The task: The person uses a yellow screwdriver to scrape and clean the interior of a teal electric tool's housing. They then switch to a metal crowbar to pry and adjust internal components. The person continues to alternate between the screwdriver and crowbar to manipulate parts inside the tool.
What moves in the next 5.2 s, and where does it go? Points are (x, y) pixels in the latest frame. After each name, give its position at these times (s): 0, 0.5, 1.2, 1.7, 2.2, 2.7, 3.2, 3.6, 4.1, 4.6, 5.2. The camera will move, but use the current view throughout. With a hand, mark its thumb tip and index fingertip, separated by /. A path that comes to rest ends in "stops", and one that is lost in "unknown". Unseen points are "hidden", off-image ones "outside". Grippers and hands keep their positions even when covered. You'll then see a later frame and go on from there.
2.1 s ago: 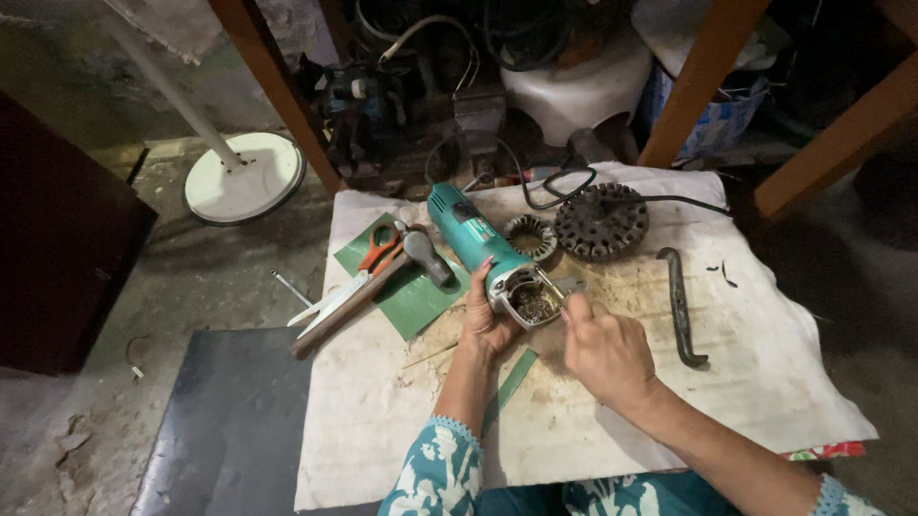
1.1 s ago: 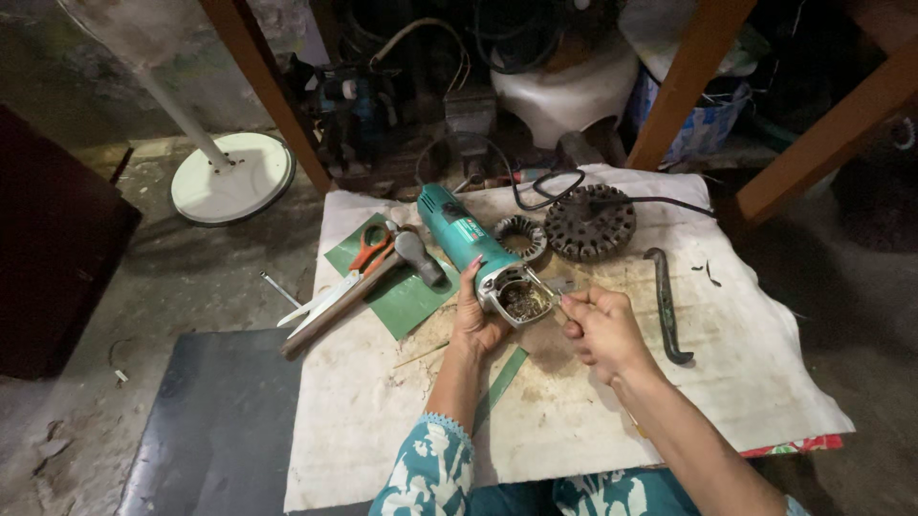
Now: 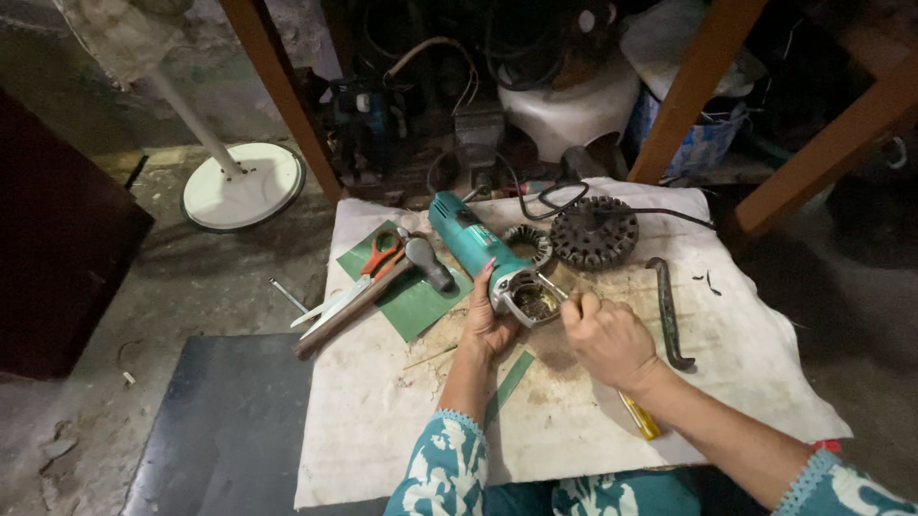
small olive-handled screwdriver: (558, 292) (560, 289) (566, 297) (598, 298) (640, 327) stops
dark metal crowbar: (667, 312) (667, 312) (667, 312) (667, 312) (678, 310) (665, 301) (591, 394) (601, 345) (584, 343) (587, 360) (662, 289)
left hand: (487, 263)/(520, 266) (487, 263)/(514, 263) (487, 262)/(518, 264) (487, 268)/(518, 269) (470, 269)/(510, 271) (465, 264)/(520, 270) (471, 265)/(519, 269) (475, 267)/(519, 270) (480, 266)/(519, 269) (479, 268)/(520, 272) (492, 270)/(522, 272)
right hand: (584, 321)/(580, 298) (581, 311)/(581, 307) (574, 295)/(582, 299) (590, 301)/(593, 303) (658, 339)/(691, 337) (664, 341)/(661, 339) (605, 394)/(597, 383) (618, 333)/(612, 336) (619, 322)/(605, 332) (613, 328)/(592, 337) (673, 309)/(676, 286)

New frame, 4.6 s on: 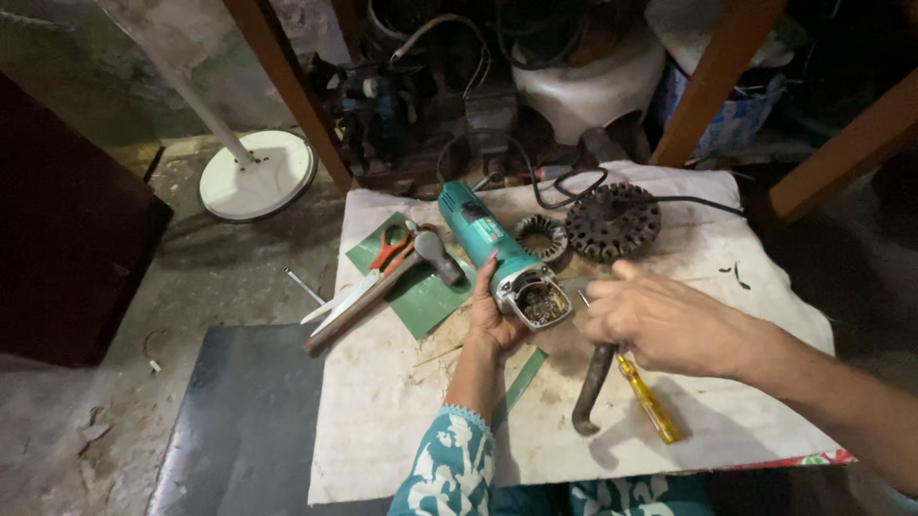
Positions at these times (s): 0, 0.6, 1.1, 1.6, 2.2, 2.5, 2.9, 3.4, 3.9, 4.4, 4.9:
teal angle grinder: (495, 251) (499, 253) (499, 266) (498, 289) stops
small olive-handled screwdriver: (658, 332) (658, 332) (658, 332) (658, 332) (658, 332) (663, 336) (661, 321) (628, 307) stops
dark metal crowbar: (600, 364) (684, 286) (691, 304) (695, 304) (692, 312) stops
left hand: (491, 259)/(534, 264) (504, 262)/(536, 263) (534, 292)/(534, 278) (532, 307)/(535, 284) (505, 290)/(517, 273) (506, 286)/(521, 271) (506, 287)/(521, 269) (508, 287)/(522, 271) (509, 286)/(522, 269) stops
right hand: (630, 327)/(607, 337) (696, 306)/(700, 282) (697, 324)/(713, 300) (697, 322)/(716, 301) (658, 341)/(682, 318) (653, 345)/(667, 339) (663, 331)/(665, 313) (636, 318)/(635, 299) stops

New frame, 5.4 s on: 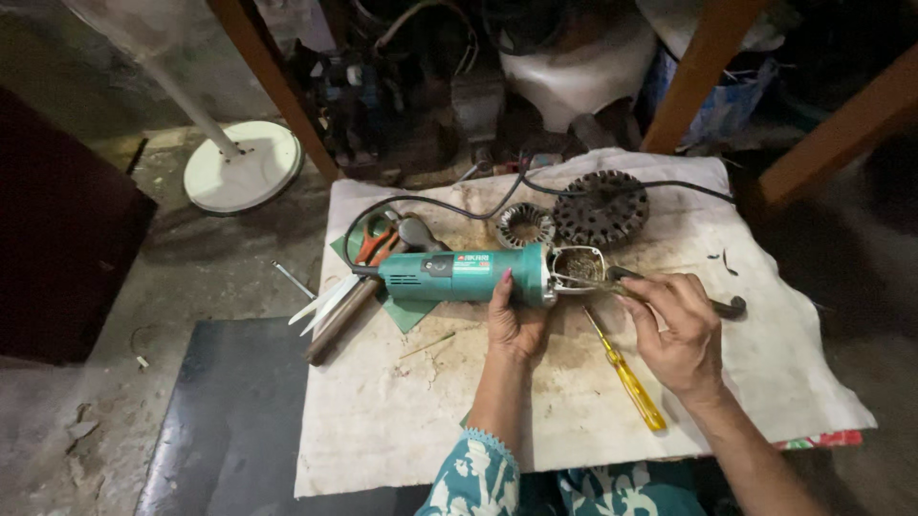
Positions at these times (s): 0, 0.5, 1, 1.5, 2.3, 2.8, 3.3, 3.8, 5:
small olive-handled screwdriver: (610, 287) (602, 295) (605, 294) (604, 296) (605, 297) (600, 289) (590, 299) (591, 300) (616, 286)
right hand: (624, 303)/(625, 282) (623, 310)/(622, 290) (623, 309)/(623, 288) (624, 310)/(623, 290) (622, 310)/(622, 292) (637, 300)/(614, 278) (607, 307)/(606, 285) (603, 317)/(614, 295) (614, 307)/(627, 297)

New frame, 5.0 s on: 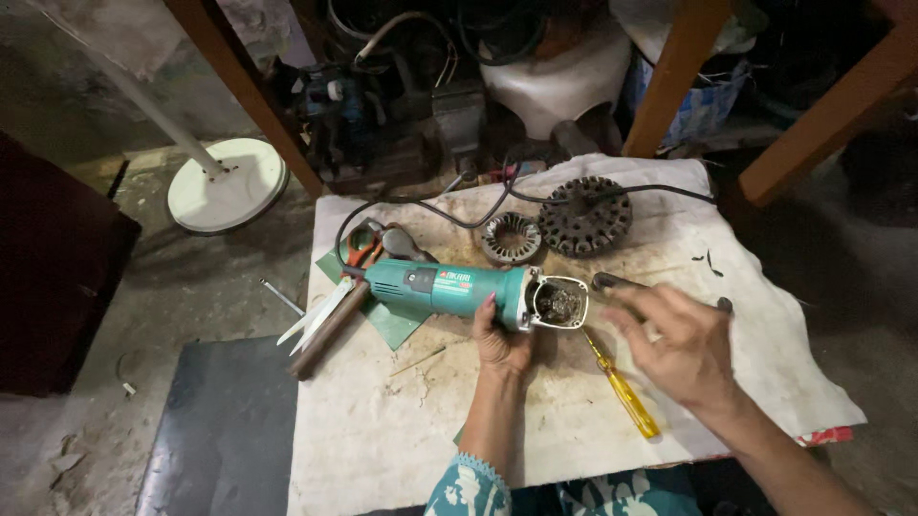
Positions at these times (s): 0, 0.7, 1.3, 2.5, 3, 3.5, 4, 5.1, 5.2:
small olive-handled screwdriver: (597, 297) (588, 291) (587, 294) (585, 289) (584, 290) (579, 285) (575, 286) (582, 283) (582, 281)
right hand: (597, 317)/(610, 306) (594, 305)/(600, 281) (595, 305)/(600, 285) (596, 304)/(600, 281) (596, 303)/(599, 279) (600, 291)/(596, 282) (599, 295)/(596, 283) (585, 290)/(600, 277) (590, 294)/(603, 277)

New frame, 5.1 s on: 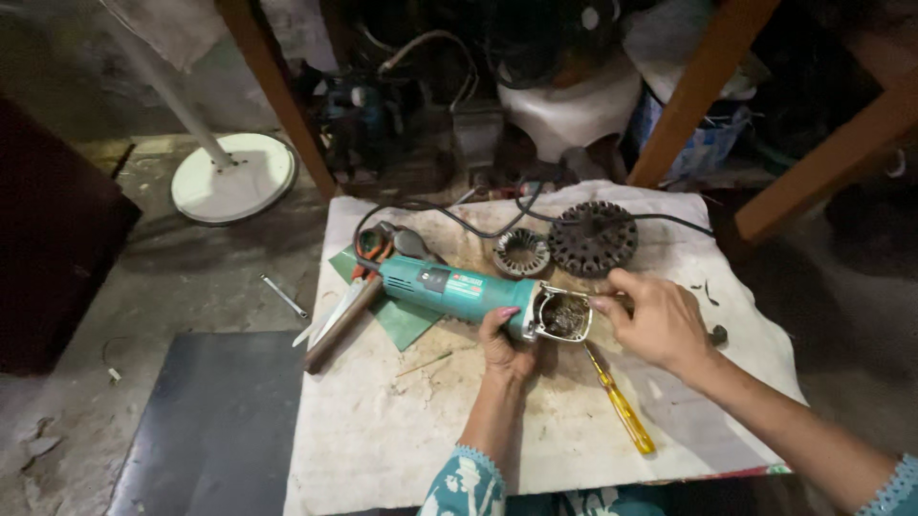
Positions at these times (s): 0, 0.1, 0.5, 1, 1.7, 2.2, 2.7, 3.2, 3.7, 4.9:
teal angle grinder: (480, 297) (481, 296) (477, 296) (475, 296) (483, 294) (488, 286) (490, 305) (505, 310) (516, 323) (526, 307)
small olive-handled screwdriver: (591, 297) (591, 296) (582, 296) (577, 298) (592, 297) (626, 313) (621, 321) (618, 344) stops
left hand: (510, 309)/(519, 292) (508, 305)/(516, 292) (507, 306)/(517, 289) (505, 304)/(516, 290) (516, 300)/(516, 293) (526, 290)/(539, 293) (490, 337)/(488, 268) (495, 344)/(484, 308) (519, 345)/(516, 335) (480, 348)/(450, 297)
right hand: (594, 304)/(608, 293) (598, 308)/(611, 292) (595, 306)/(600, 283) (586, 308)/(605, 306) (601, 294)/(609, 299) (631, 322)/(646, 296) (627, 321)/(643, 297) (627, 328)/(643, 299) (627, 320)/(644, 297) (625, 320)/(639, 305)

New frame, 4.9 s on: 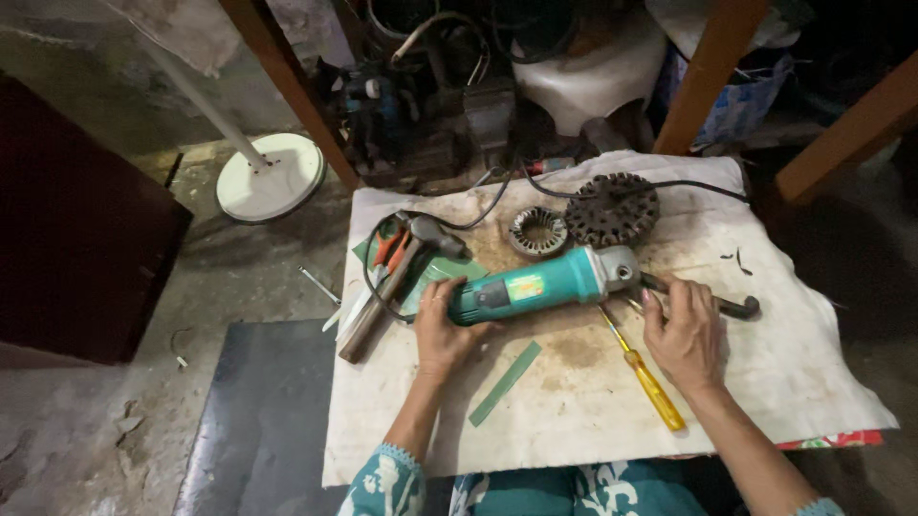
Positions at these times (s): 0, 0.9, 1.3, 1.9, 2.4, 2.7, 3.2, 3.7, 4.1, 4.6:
teal angle grinder: (541, 285) (558, 279) stops
long yellow screwdriver: (633, 360) (666, 335) (547, 229) (503, 229) (504, 233) (496, 240) (501, 250) (504, 255) (506, 258) (609, 257)
left hand: (496, 327)/(463, 279) (522, 315)/(475, 270) stops
right hand: (645, 294)/(660, 278) (675, 354)/(700, 333) (560, 203)/(561, 166) (510, 205)/(486, 182) (515, 212)/(486, 191) (513, 228)/(475, 208) (510, 245)/(479, 231) (516, 256)/(484, 236) (520, 250)/(492, 228) (648, 235)/(640, 218)

